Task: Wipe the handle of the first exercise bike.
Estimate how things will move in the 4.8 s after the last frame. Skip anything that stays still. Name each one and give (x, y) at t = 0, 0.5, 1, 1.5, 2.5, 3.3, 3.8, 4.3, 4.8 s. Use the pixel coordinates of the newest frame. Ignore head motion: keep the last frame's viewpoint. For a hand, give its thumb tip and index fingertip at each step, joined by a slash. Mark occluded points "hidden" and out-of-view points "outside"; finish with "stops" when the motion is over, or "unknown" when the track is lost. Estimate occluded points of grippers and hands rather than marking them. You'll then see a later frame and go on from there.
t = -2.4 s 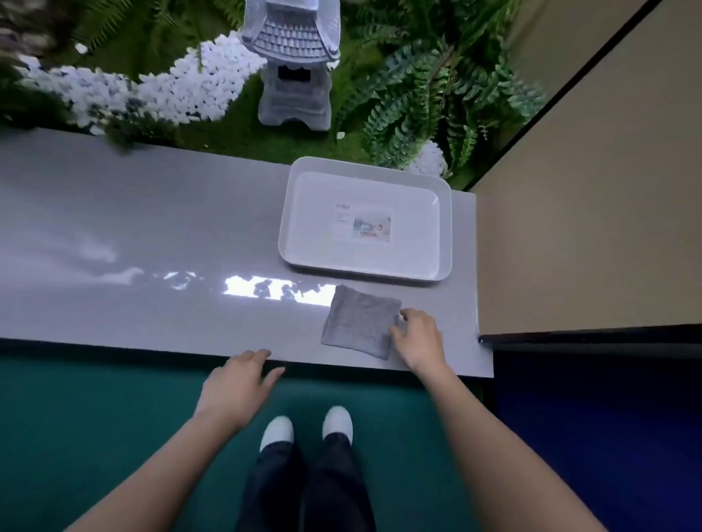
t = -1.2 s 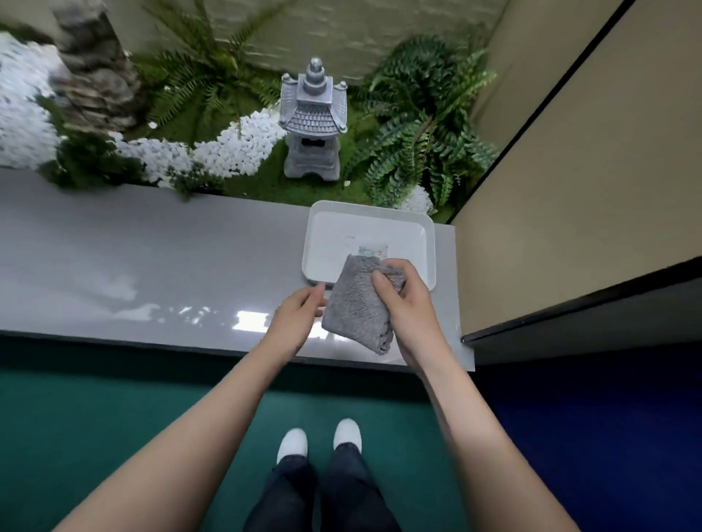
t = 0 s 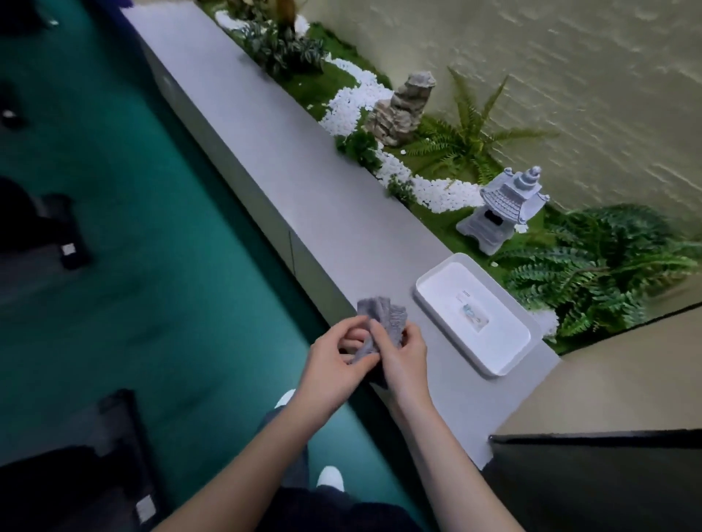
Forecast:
gray rag: (380, 324) (270, 381) outside outside outside hidden hidden hidden hidden
left hand: (375, 356)/(372, 322) (211, 452)/(199, 430) outside unknown
right hand: (371, 323)/(379, 324) (269, 367)/(270, 383) outside outside outside unknown

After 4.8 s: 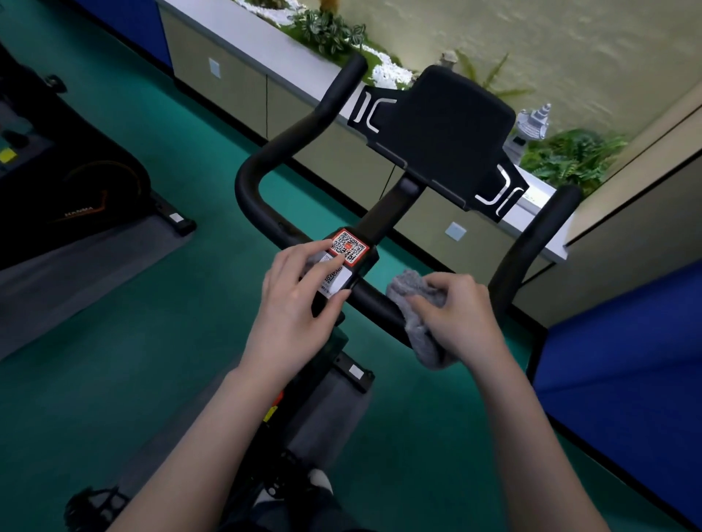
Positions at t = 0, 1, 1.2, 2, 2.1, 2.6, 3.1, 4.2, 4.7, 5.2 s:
gray rag: (419, 314) (375, 375) (346, 353) (404, 378) (435, 390) (442, 336) (455, 329) (458, 370) (494, 353) (495, 334)
left hand: (342, 289)/(340, 259) (341, 288)/(336, 259) (342, 288)/(336, 259) (342, 290)/(338, 259) (342, 289)/(339, 259) (396, 333)/(394, 303) (398, 333)/(393, 304) (438, 346)/(436, 327) stops
right hand: (408, 291)/(415, 301) (378, 366)/(387, 352) (359, 339)/(358, 337) (417, 362)/(416, 356) (450, 377)/(451, 372) (454, 325)/(443, 303) (469, 311)/(447, 302) (458, 373)/(486, 372) (491, 355)/(514, 348) (499, 339)/(511, 318)

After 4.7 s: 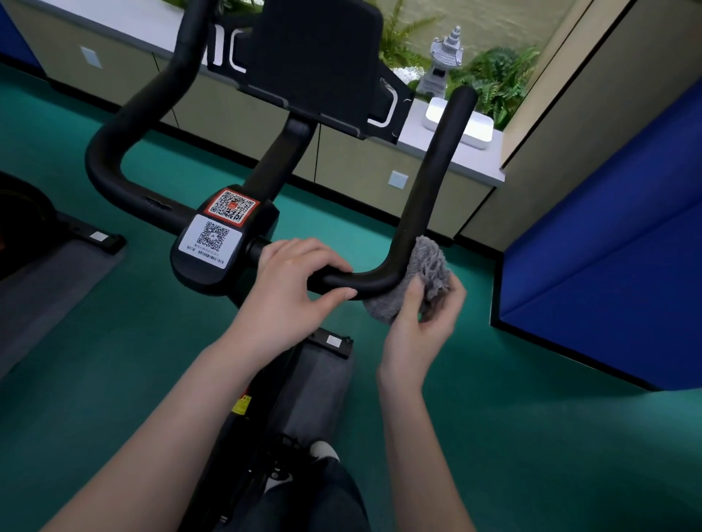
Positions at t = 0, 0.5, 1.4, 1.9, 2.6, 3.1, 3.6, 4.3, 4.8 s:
gray rag: (417, 279) (413, 260) (374, 248) (386, 231) (443, 234) (419, 255) (444, 225) (439, 196) (406, 186)
left hand: (354, 286)/(350, 268) (354, 289)/(348, 270) (354, 292)/(348, 271) (355, 291)/(347, 275) (409, 258)/(388, 231) (418, 262)/(403, 229) (427, 233)/(415, 199) (424, 229)/(415, 199) (429, 237)/(409, 208)
right hand: (415, 281)/(434, 268) (418, 263)/(423, 238) (356, 248)/(352, 243) (375, 228)/(374, 224) (441, 233)/(454, 223) (411, 239)/(412, 231) (446, 218)/(451, 210) (441, 212)/(447, 182) (411, 190)/(400, 177)

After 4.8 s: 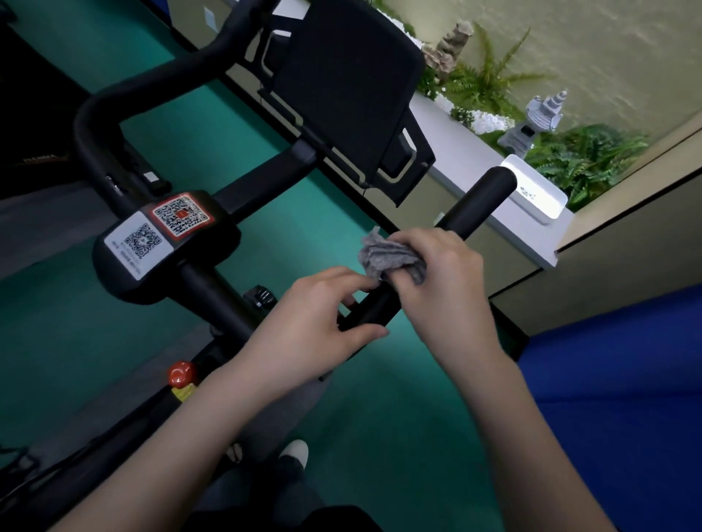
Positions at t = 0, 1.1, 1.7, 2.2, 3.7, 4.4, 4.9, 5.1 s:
gray rag: (391, 258) (430, 206) (454, 203) (470, 254) (525, 157) (469, 166) (439, 205) (419, 229)
left hand: (389, 329)/(384, 284) (402, 301)/(397, 257) (433, 268)/(431, 220) (433, 261)/(442, 218) (433, 261)/(443, 220) (438, 258)/(437, 218) (419, 262)/(414, 232) (410, 267)/(403, 241)
right hand: (395, 265)/(387, 246) (438, 219)/(430, 204) (460, 214)/(463, 190) (464, 263)/(486, 247) (518, 154)/(518, 139) (470, 168)/(461, 163) (445, 196)/(418, 189) (432, 214)/(404, 216)

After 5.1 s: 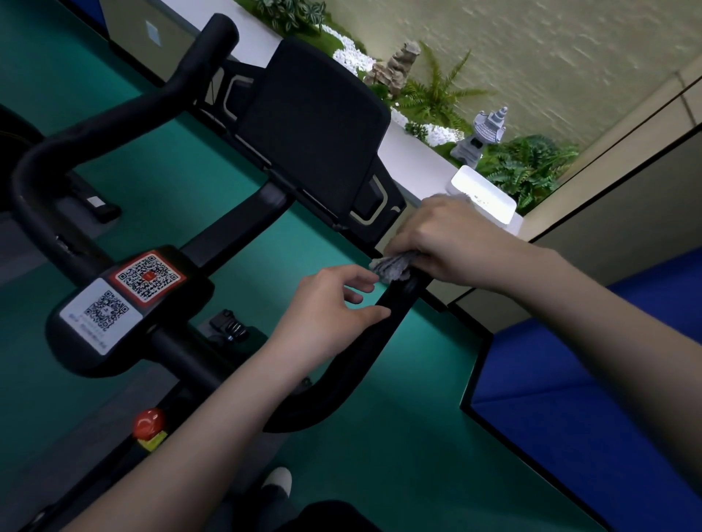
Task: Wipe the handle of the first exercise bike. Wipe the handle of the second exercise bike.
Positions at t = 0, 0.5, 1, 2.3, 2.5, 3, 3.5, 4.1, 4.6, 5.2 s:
gray rag: (394, 267) (406, 257) (524, 286) outside outside (661, 526) (642, 403) (611, 308) (556, 221) (473, 157)
left hand: (390, 306)/(380, 279) (384, 306)/(377, 281) (396, 301)/(395, 267) outside outside (524, 453)/(507, 411) (530, 374)/(508, 345) (538, 299)/(512, 279) (497, 219)/(474, 208) (430, 185)/(405, 183)
right hand: (405, 252)/(379, 254) (426, 247)/(404, 236) (527, 273)/(537, 252) outside outside (665, 513)/(667, 513) (647, 391)/(642, 389) (611, 300)/(609, 299) (556, 214)/(557, 216) (471, 151)/(472, 153)

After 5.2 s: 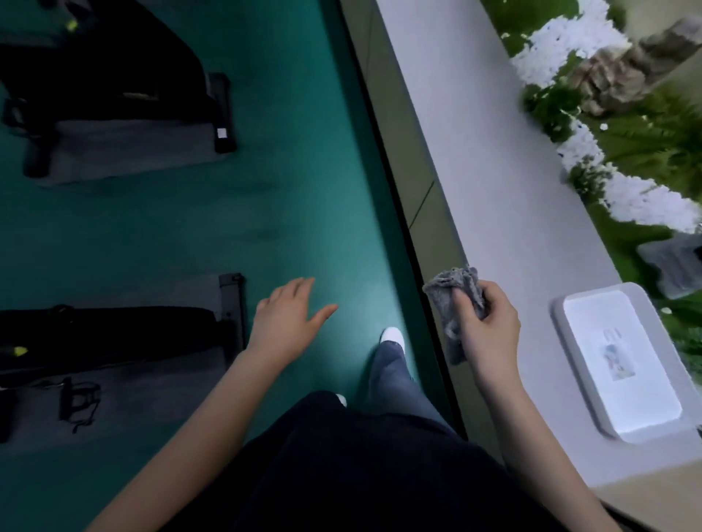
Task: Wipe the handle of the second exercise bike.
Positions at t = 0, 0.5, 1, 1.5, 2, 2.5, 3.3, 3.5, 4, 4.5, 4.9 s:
gray rag: (454, 306) (503, 164) (420, 77) outside outside outside outside outside outside outside outside
left hand: (332, 304)/(309, 274) (386, 193)/(353, 176) (326, 115)/(299, 111) (249, 58)/(224, 65) outside/(172, 13) (126, 5)/(102, 24) outside outside outside outside outside
right hand: (458, 291)/(457, 296) (502, 148)/(500, 149) (418, 65)/(417, 65) outside outside outside outside outside outside outside outside

